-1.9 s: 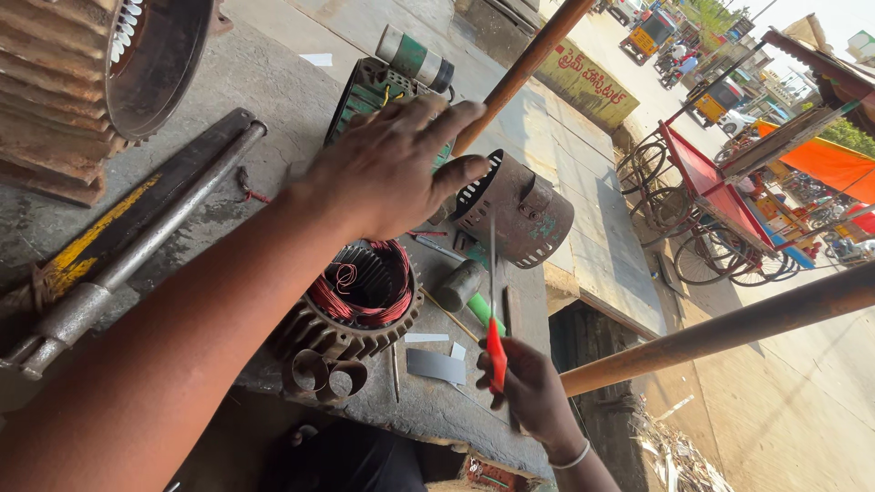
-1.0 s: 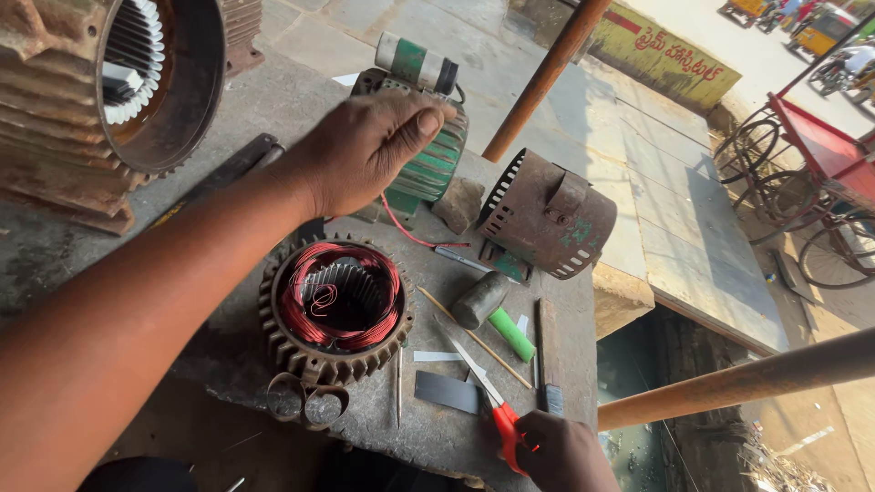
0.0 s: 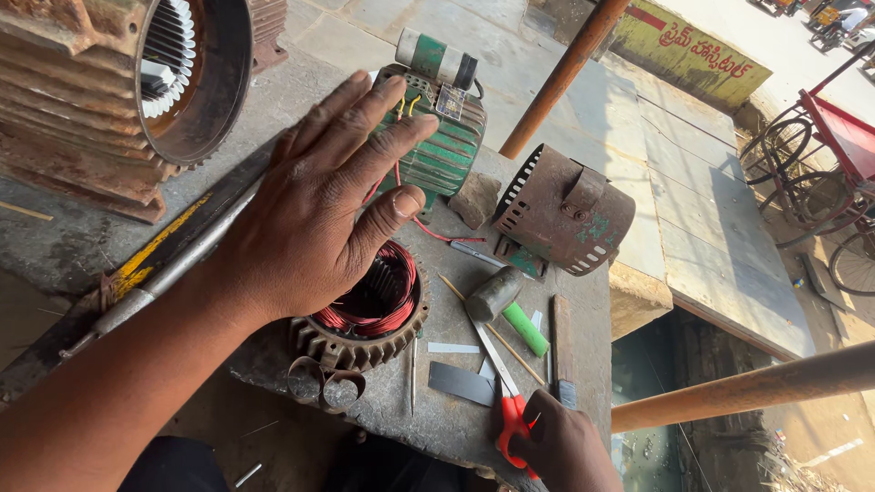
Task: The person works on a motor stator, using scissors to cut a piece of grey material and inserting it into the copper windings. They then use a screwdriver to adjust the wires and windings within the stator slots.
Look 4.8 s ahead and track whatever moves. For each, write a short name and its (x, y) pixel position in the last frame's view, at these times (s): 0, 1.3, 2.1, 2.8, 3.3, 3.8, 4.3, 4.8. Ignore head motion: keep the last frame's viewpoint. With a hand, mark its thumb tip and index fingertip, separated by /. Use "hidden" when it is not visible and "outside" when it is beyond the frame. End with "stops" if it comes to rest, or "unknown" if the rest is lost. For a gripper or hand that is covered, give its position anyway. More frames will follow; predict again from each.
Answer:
small finned stator with copper windings: (362, 309) (362, 309) (358, 292) (355, 295) (354, 292) (367, 292) stops
left hand: (401, 214)/(410, 147) (356, 327)/(352, 274) (386, 355)/(369, 306) (349, 331)/(308, 276) (283, 197)/(278, 169) (375, 229)/(381, 225) (401, 222)/(403, 231) (360, 231)/(362, 222)
right hand: (518, 445)/(536, 426) (508, 438)/(517, 411) (377, 405)/(414, 277) (425, 307)/(440, 238) (467, 300)/(440, 266) (444, 392)/(454, 333) stops

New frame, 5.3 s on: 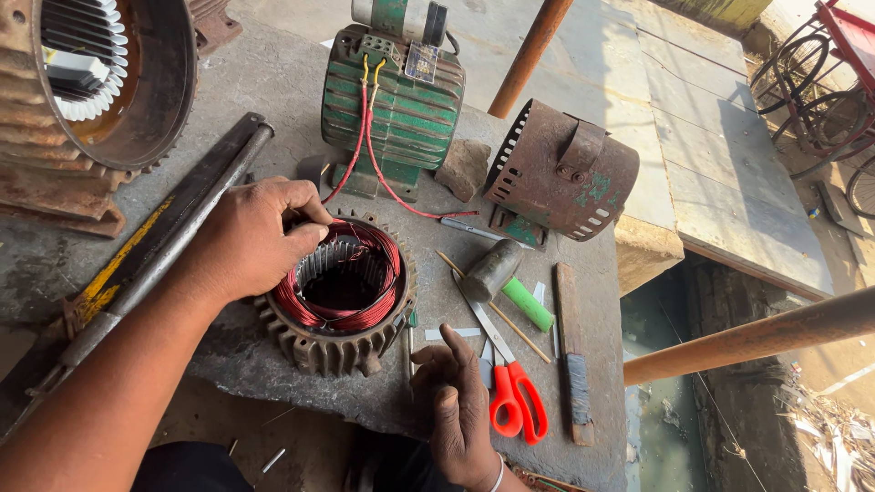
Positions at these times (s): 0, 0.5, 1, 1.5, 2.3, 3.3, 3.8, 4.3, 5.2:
left hand: (321, 237)/(317, 223) (323, 236)/(329, 223) (296, 196)/(298, 181) (320, 229)/(325, 215) (316, 224)/(321, 225) (318, 223)/(319, 222) (324, 232)/(322, 226) (324, 226)/(328, 209) (314, 263)/(316, 254)
right hand: (445, 393)/(447, 331) (450, 388)/(446, 331) (448, 388)/(442, 335) (446, 386)/(438, 334) (439, 384)/(435, 334) (445, 381)/(438, 337) (449, 370)/(436, 333) (450, 378)/(438, 338) (446, 376)/(432, 342)

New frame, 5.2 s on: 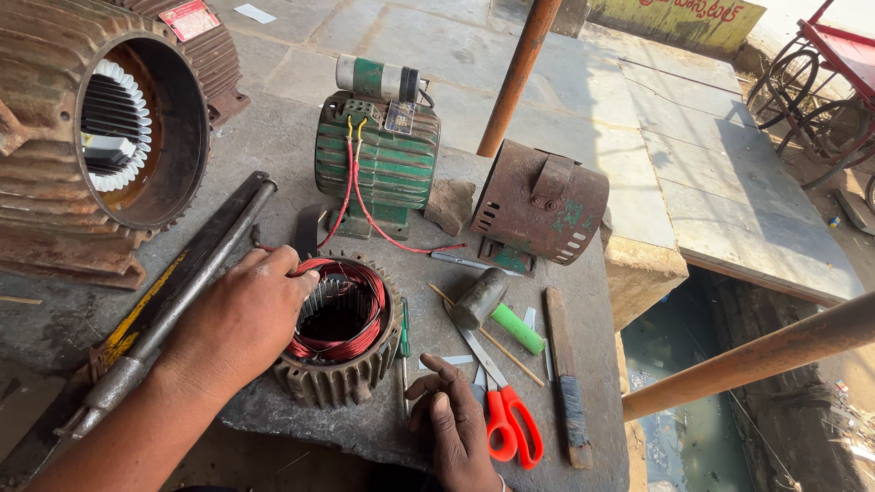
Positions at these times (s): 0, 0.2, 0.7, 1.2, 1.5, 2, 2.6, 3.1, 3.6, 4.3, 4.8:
left hand: (305, 290)/(308, 282) (303, 291)/(306, 282) (306, 278)/(305, 268) (294, 263)/(293, 267) (311, 267)/(301, 260) (301, 259)/(302, 248) (304, 304)/(294, 280) (285, 302)/(274, 285) (286, 299)/(280, 290) (310, 264)/(311, 257) (303, 250)/(314, 245)
right hand: (439, 391)/(427, 359) (439, 391)/(426, 360) (443, 378)/(429, 348) (343, 261)/(335, 252) (348, 262)/(340, 262) (343, 261)/(338, 257) (332, 259)/(323, 250) (317, 275)/(310, 266) (313, 275)/(306, 269) (339, 263)/(334, 256) (338, 278)/(324, 262)

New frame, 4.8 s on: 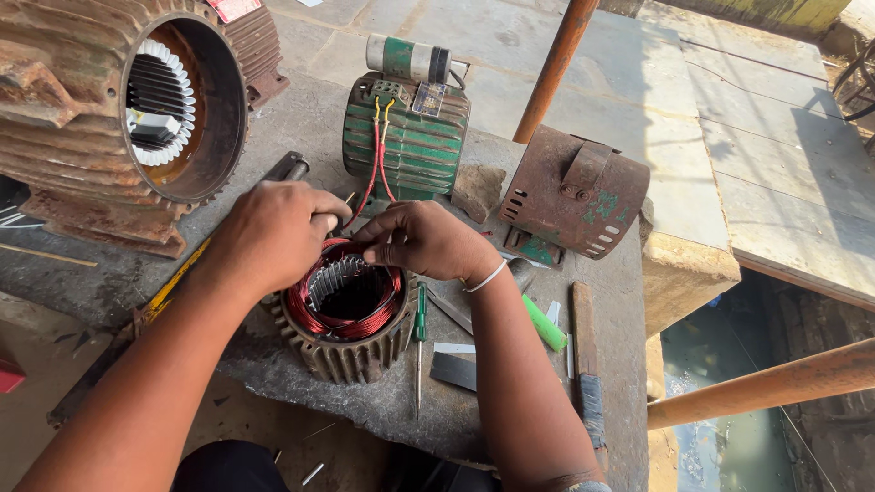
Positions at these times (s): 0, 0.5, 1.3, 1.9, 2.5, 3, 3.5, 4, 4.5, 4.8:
left hand: (335, 229)/(345, 224) (338, 241)/(346, 236) (337, 238)/(346, 235) (355, 170)/(356, 159) (368, 169)/(359, 164) (336, 239)/(342, 232) (347, 230)/(357, 216) (497, 206)/(506, 151) (310, 154)/(313, 69) (384, 204)/(364, 112)
right hand: (366, 257)/(354, 241) (378, 259)/(361, 243) (374, 257)/(360, 236) (386, 243)/(373, 220) (414, 242)/(400, 233) (411, 246)/(395, 240) (433, 250)/(416, 238) (498, 252)/(487, 242) (482, 252)/(469, 245) (475, 249)/(463, 243)

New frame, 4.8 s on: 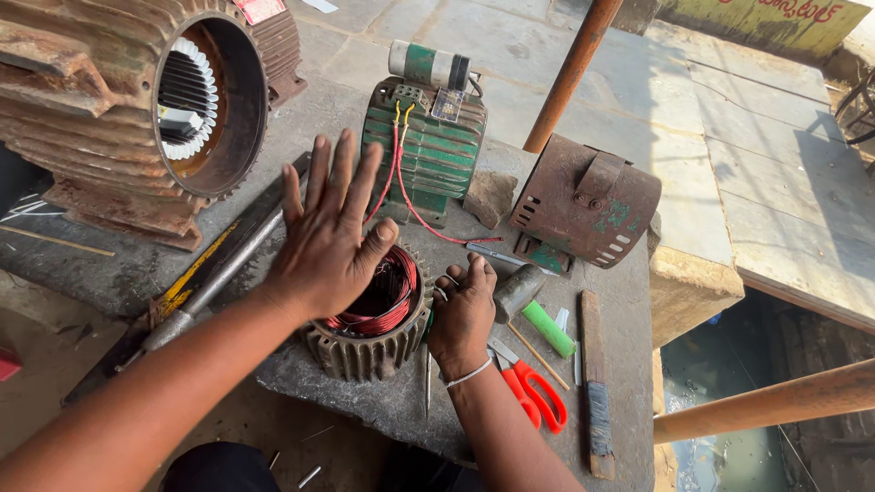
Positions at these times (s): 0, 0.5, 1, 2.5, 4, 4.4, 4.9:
green-handled screwdriver: (428, 350) (428, 350) (428, 350) (428, 350) (480, 317) (485, 328) (466, 360)
left hand: (406, 209)/(388, 119) (477, 254)/(513, 188) (522, 242)/(558, 178) (385, 359)/(374, 299) (386, 376)/(374, 312) stops
right hand: (483, 259)/(470, 252) (488, 259)/(474, 255) (489, 253)/(473, 245) (487, 342)/(485, 333) (456, 333)/(473, 311) (467, 343)/(484, 321) (437, 348)/(462, 333)

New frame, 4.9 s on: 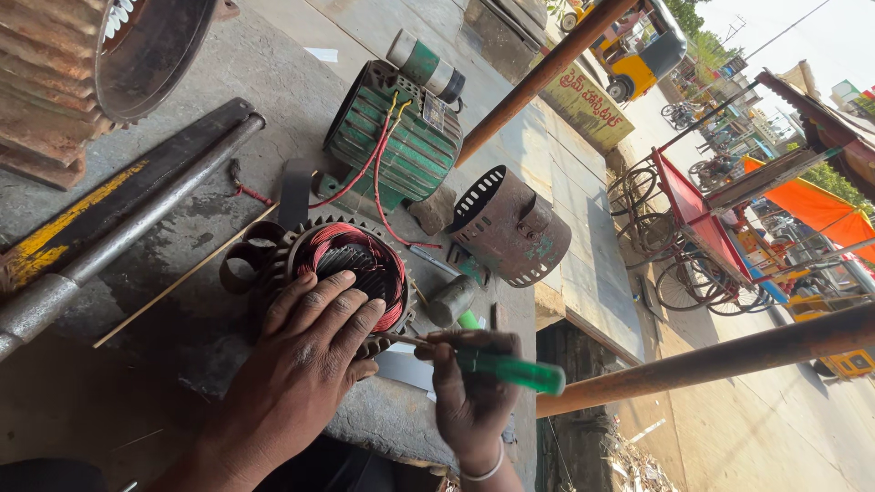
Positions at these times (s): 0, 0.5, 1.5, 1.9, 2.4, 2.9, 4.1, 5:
small finned stator with copper windings: (342, 284) (342, 284) (335, 293) (329, 297) (351, 303) (337, 303) stops
green-handled screwdriver: (476, 362) (523, 312) (430, 211) (403, 189) (448, 156) (429, 170) (390, 157) (382, 190)
left hand: (380, 367)/(376, 299) (383, 370)/(375, 299) (381, 367)/(367, 304) (377, 371)/(365, 305) (390, 376)/(380, 303) (315, 270)/(313, 223) (310, 274)/(297, 227) (310, 268)/(302, 228)
right hand: (439, 348)/(464, 336) (479, 310)/(499, 296) (409, 228)/(442, 179) (391, 216)/(417, 171) (409, 181)/(439, 129) (392, 176)/(426, 155) (360, 158)/(393, 145) (376, 172)/(382, 173)

